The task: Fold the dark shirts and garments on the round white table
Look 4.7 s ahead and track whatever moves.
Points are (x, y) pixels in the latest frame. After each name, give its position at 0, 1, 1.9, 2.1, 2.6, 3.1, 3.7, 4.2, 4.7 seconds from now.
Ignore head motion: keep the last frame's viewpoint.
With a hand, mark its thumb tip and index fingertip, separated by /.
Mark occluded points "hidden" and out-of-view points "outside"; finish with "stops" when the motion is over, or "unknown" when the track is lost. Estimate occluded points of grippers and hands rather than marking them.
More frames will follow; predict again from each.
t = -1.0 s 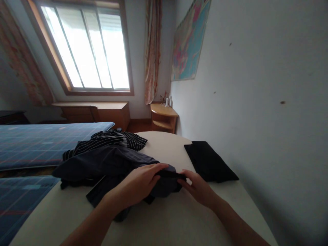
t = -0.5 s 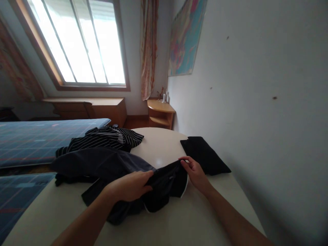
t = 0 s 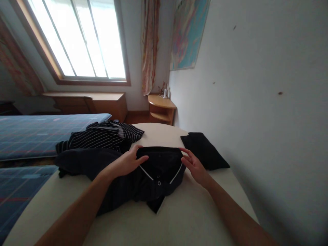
dark navy polo shirt with white trim: (128, 182) (133, 187) (134, 185) (135, 182) (137, 182) (144, 163) (148, 152) (157, 153) (158, 153)
left hand: (146, 155)/(143, 147) (136, 176)/(145, 162) (135, 172)/(137, 171) (137, 167)/(136, 171) (138, 170)/(139, 171) (139, 152)/(135, 143) (133, 151)/(134, 150) (145, 163)/(146, 151) (141, 157)/(142, 158)
right hand: (182, 157)/(178, 148) (175, 177)/(171, 165) (175, 180)/(171, 168) (177, 173)/(175, 172) (178, 174)/(174, 168) (181, 159)/(181, 159) (190, 157)/(183, 153) (187, 156)/(185, 153) (178, 159)/(177, 160)

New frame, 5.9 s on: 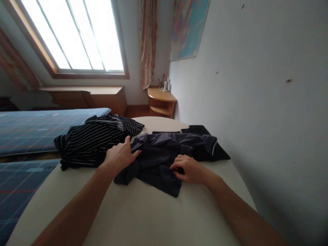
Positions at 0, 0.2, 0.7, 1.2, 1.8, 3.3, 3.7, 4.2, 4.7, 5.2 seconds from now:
dark navy polo shirt with white trim: (159, 157) (160, 157) (161, 149) (163, 151) (162, 153) (159, 152) (159, 152) (159, 152) (159, 153) (158, 175)
left hand: (139, 149)/(128, 136) (140, 158)/(130, 139) (127, 138)/(129, 139) (121, 165)/(131, 148) (142, 173)/(142, 165) (141, 171)/(145, 174) (142, 172)/(147, 171) (142, 171)/(144, 172) (134, 171)/(137, 171) (145, 198)/(147, 195)
right hand: (176, 172)/(170, 171) (177, 165)/(175, 165) (202, 141)/(204, 140) (190, 147)/(192, 136) (195, 142)/(194, 140) (178, 161)/(175, 162) (178, 160)/(174, 163) (177, 164)/(174, 164) (177, 162)/(175, 163) (175, 203)/(174, 202)

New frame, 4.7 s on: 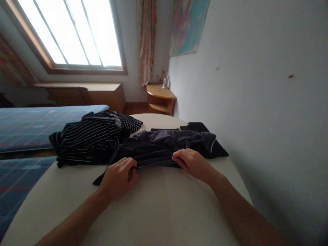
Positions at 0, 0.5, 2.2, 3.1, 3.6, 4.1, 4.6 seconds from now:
dark navy polo shirt with white trim: (157, 150) (156, 172) (157, 183) (164, 195) (162, 182) (153, 167) (156, 172)
left hand: (132, 169)/(135, 168) (143, 195)/(145, 192) outside (151, 172)/(151, 168) (140, 151)/(137, 147) (128, 114)/(129, 108) (152, 150)/(150, 141)
right hand: (175, 159)/(173, 160) (173, 199)/(172, 198) (170, 174)/(168, 175) (172, 174)/(175, 174) (183, 135)/(187, 133) (188, 110)/(188, 108) (163, 140)/(163, 136)

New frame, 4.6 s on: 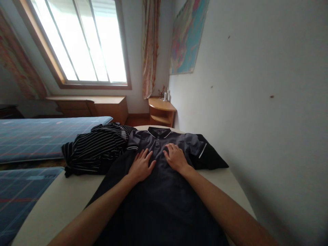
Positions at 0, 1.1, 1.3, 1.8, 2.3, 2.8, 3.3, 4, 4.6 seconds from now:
dark navy polo shirt with white trim: (158, 183) (157, 195) (154, 195) (157, 200) (158, 190) (161, 180) stops
left hand: (154, 161)/(153, 152) (158, 177)/(162, 168) (165, 206)/(173, 188) (163, 189)/(163, 173) (162, 157)/(156, 151) (163, 156)/(160, 147) (169, 163)/(170, 153) (166, 156)/(165, 147) (164, 141)/(158, 136)
right hand: (165, 151)/(165, 147) (164, 158)/(168, 152) (164, 161)/(164, 156) (167, 172)/(167, 161) (169, 162)/(168, 161) (188, 148)/(186, 143) (200, 150)/(198, 146) (205, 150)/(207, 141) (204, 149)/(207, 140)

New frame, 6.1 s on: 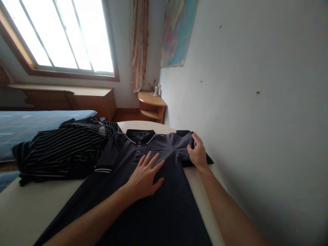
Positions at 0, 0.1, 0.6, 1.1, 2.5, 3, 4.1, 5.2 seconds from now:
left hand: (162, 179)/(166, 161) (171, 185)/(176, 165) (173, 171)/(175, 162) (158, 157)/(160, 153) (150, 151)/(154, 152) (156, 155)/(158, 156) (166, 144)/(166, 136) (152, 152)/(153, 142)
right hand: (190, 144)/(191, 133) (189, 144)/(191, 133) (183, 148)/(174, 134) (168, 160)/(162, 159) (177, 162)/(171, 157) (184, 161)/(176, 162) (160, 165)/(160, 157) (161, 162)/(159, 155)

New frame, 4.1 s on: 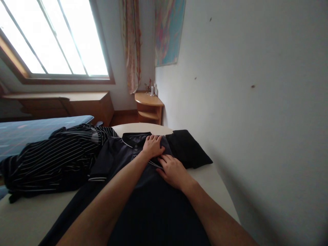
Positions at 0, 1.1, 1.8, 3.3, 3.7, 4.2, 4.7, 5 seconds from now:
dark navy polo shirt with white trim: (138, 191) (136, 200) (135, 197) (131, 197) (130, 198) (130, 194) (127, 196) (128, 192)
left hand: (163, 146)/(163, 137) (148, 155)/(149, 145) (150, 172)/(155, 163) (145, 167)/(153, 166) (143, 165)/(151, 166) (146, 164)/(148, 165) stops
right hand: (157, 169)/(157, 160) (157, 166)/(156, 158) (177, 159)/(179, 161) (152, 171)/(155, 172) (153, 178)/(149, 172) (151, 182)/(152, 183) (153, 157)/(153, 155) (148, 143)/(152, 136)

